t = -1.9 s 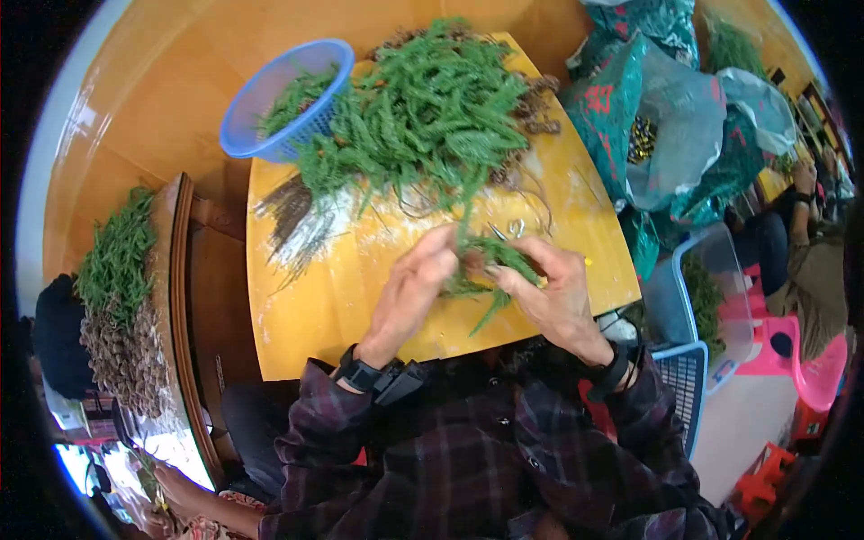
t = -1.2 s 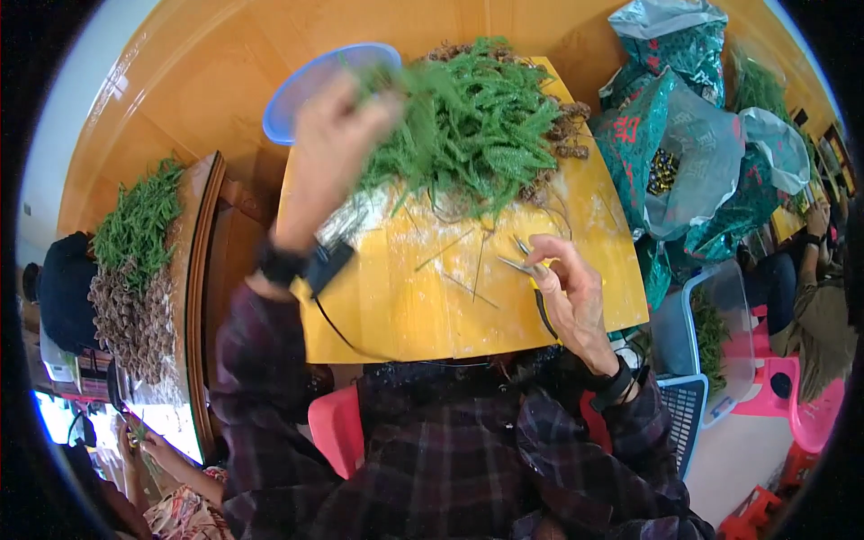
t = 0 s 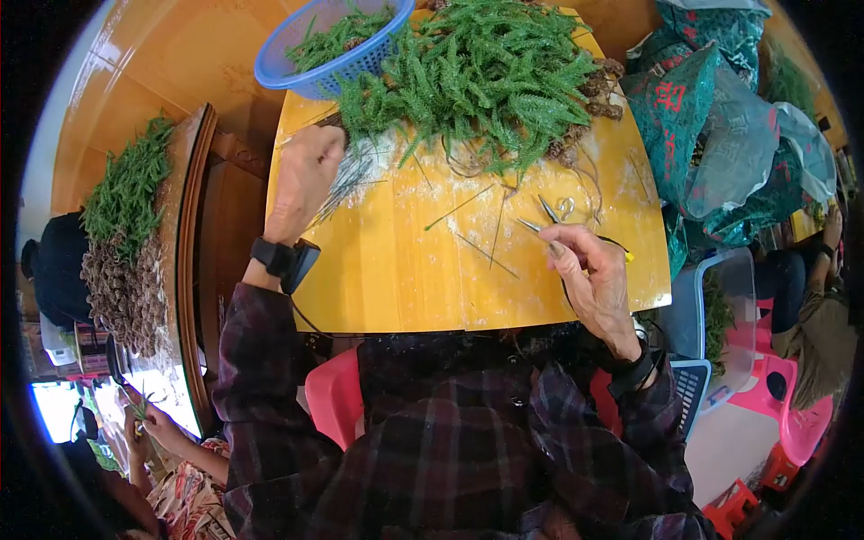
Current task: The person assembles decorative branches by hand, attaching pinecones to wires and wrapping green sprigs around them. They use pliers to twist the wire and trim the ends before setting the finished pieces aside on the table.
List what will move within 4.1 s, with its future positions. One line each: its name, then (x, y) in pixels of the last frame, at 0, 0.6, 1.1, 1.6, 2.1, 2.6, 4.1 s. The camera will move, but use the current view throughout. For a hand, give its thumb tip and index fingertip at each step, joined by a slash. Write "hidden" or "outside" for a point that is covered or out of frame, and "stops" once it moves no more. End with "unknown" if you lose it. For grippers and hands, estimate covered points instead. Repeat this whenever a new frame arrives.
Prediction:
thin brown wire: hidden hidden (521, 260) (533, 255) (546, 249) (559, 243) (596, 186)
left hand: (338, 149)/(338, 149) (373, 164)/(381, 153) (523, 257)/(530, 258) (480, 154)/(492, 155) (572, 175)/(589, 166) (526, 133)/(529, 136) (539, 163)/(540, 151)
right hand: (552, 246)/(549, 236) (547, 252)/(545, 243) (526, 282)/(530, 268) (537, 266)/(534, 255) (547, 282)/(555, 260) (558, 269)/(563, 249) (598, 198)/(590, 194)

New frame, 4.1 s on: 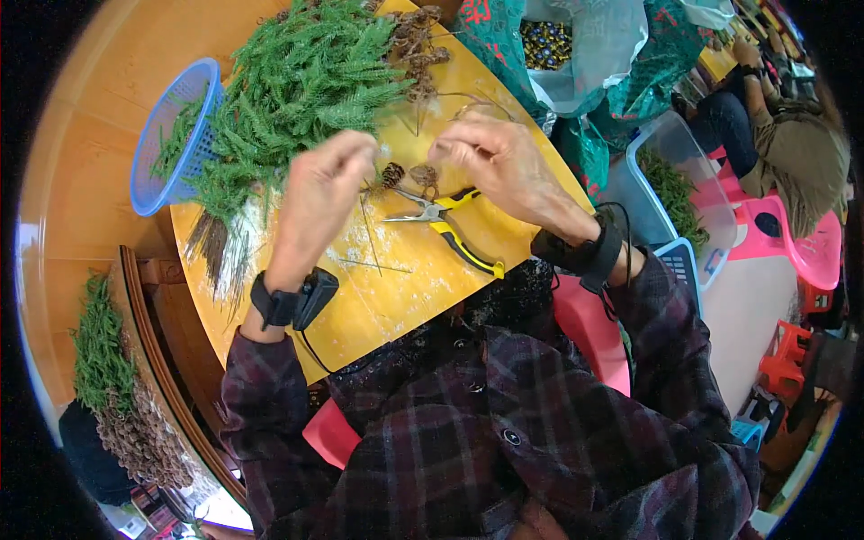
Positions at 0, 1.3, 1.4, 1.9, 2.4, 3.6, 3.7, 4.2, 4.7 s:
small brown pinecone: (393, 174) (402, 234) (402, 234) (402, 241) (397, 242) hidden hidden (408, 252) (410, 253)
thin brown wire: (440, 143) (384, 226) (382, 227) (385, 236) (392, 228) (383, 235) (383, 235) (386, 243) (387, 245)
left hand: (370, 156)/(370, 143) (396, 247)/(393, 234) (394, 248)/(391, 236) (401, 255)/(394, 243) (399, 259)/(377, 193) unknown
right hand: (447, 153)/(440, 154) (426, 246)/(422, 239) (425, 251)/(420, 243) (428, 252)/(426, 245) (433, 248)/(430, 242) (432, 258)/(426, 248) stops

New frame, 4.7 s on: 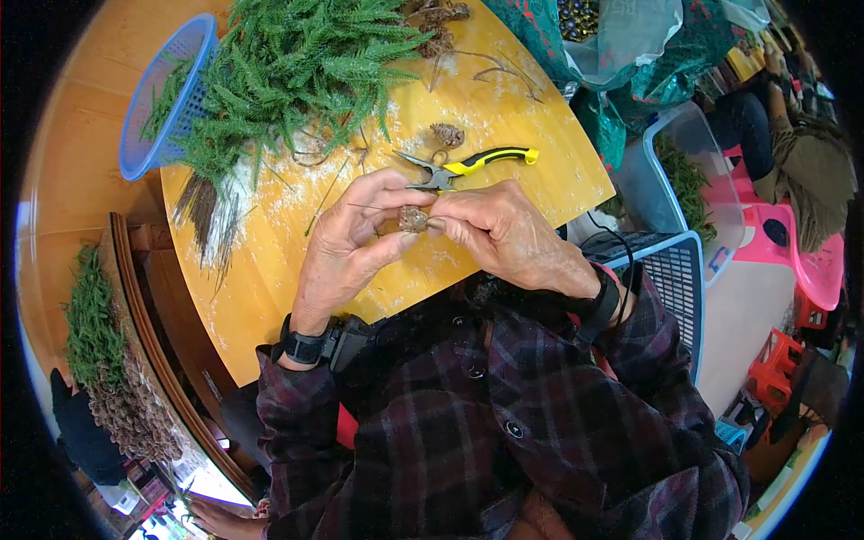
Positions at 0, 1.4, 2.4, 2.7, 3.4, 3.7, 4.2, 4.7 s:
small brown pinecone: (413, 220) (411, 225) (410, 197) (413, 200) (430, 242) stops
thin brown wire: (389, 211) (387, 216) (394, 185) (398, 190) (432, 213) (434, 212) (445, 209) (433, 208)
left hand: (410, 238)/(403, 173) (406, 245)/(403, 171) (412, 208)/(414, 183) (415, 212)/(418, 185) (413, 239)/(442, 224) (413, 238)/(443, 226) (430, 229)/(457, 228) (419, 230)/(452, 229)
right hand: (438, 227)/(437, 219) (436, 235)/(438, 230) (440, 225)/(430, 227) (439, 227)/(429, 244) (434, 251)/(430, 215) (436, 239)/(437, 220) (441, 217)/(445, 218) (443, 215)/(442, 214)

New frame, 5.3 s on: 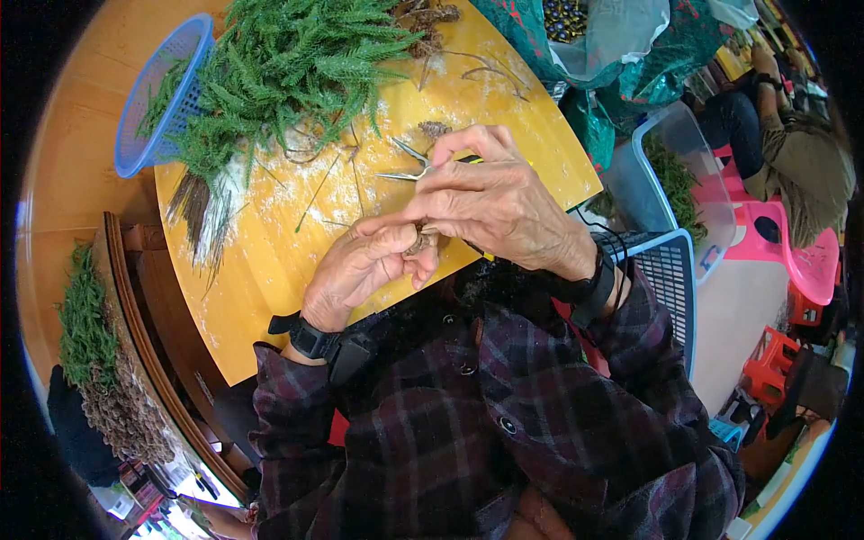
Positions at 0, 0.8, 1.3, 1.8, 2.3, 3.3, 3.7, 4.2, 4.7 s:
small brown pinecone: (421, 242) (423, 233) (430, 223) (421, 208) hidden hidden hidden hidden hidden
thin brown wire: (423, 223) (438, 204) (437, 193) (434, 179) (419, 230) hidden hidden hidden hidden
left hand: (403, 221)/(432, 235) (420, 203)/(444, 214) (433, 237)/(437, 223) (431, 224)/(425, 197) (402, 229)/(396, 246) (284, 181)/(281, 176) (311, 200)/(306, 192) (245, 172)/(237, 161) (190, 148)/(190, 142)
right hand: (435, 224)/(432, 212) (433, 217)/(448, 223) (436, 212)/(459, 220) (435, 183)/(423, 196) (424, 241)/(430, 237) (439, 213)/(449, 213) (444, 209)/(452, 213) stops

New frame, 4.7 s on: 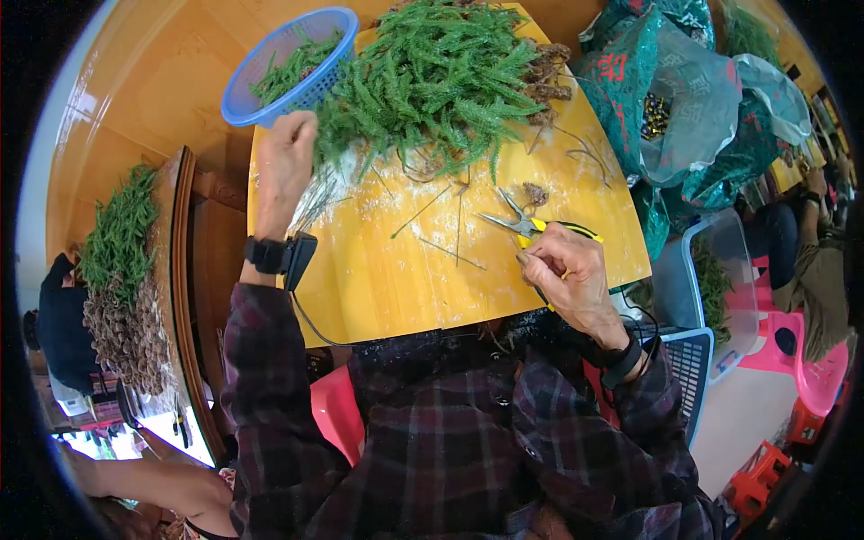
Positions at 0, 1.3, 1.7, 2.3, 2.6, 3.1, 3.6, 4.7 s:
small brown pinecone: hidden (537, 247) (529, 254) (542, 247) (573, 228) (533, 264) (529, 266) hidden
green artificial pine sprig: (328, 132) (485, 193) (509, 210) (513, 207) (510, 204) (506, 236) (502, 242) (508, 231)
left hand: (318, 123)/(317, 118) (466, 194)/(479, 185) (489, 207)/(500, 200) (481, 218)/(492, 201) (472, 220)/(481, 198) (476, 209)/(487, 182) (489, 238)/(499, 216) (489, 233)/(493, 206)
right hand: (527, 257)/(534, 264) (544, 215)/(524, 229) (537, 222)/(523, 240) (561, 210)/(545, 222) (588, 196)/(573, 210) (533, 240)/(523, 248) (527, 243)/(522, 249) (527, 241)/(533, 234)

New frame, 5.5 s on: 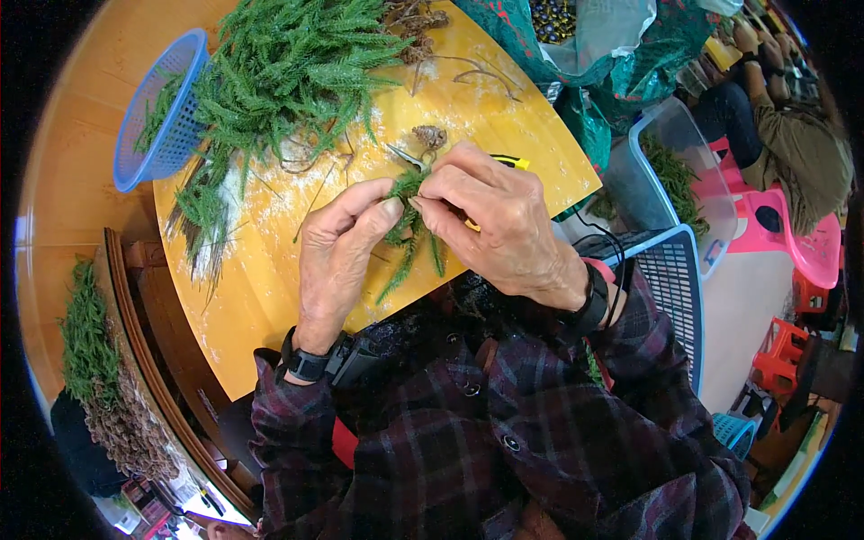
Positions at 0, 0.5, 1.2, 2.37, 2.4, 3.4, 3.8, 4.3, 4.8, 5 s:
small brown pinecone: hidden (448, 225) (447, 266) (424, 264) (424, 266) (447, 262) (426, 284) (441, 261) (428, 286) (439, 279)
green artificial pine sprig: (409, 216) (424, 228) (449, 245) (450, 268) (450, 271) (453, 268) (451, 292) (452, 271) (448, 301) (448, 283)
left hand: (391, 206)/(399, 185) (412, 218)/(422, 195) (424, 235)/(433, 224) (410, 223)/(432, 220) (410, 223)/(432, 219) (431, 232)/(439, 233) (422, 241)/(439, 234) (436, 238)/(444, 229) (429, 247)/(442, 248) (442, 255)/(449, 257)
right hand: (429, 207)/(435, 197) (429, 190)/(432, 180) (428, 205)/(441, 210) (430, 226)/(430, 209) (430, 229)/(430, 210) (435, 211)/(452, 221) (432, 237)/(436, 219) (438, 214)/(458, 221) (442, 242)/(454, 230) (439, 225)/(467, 232)

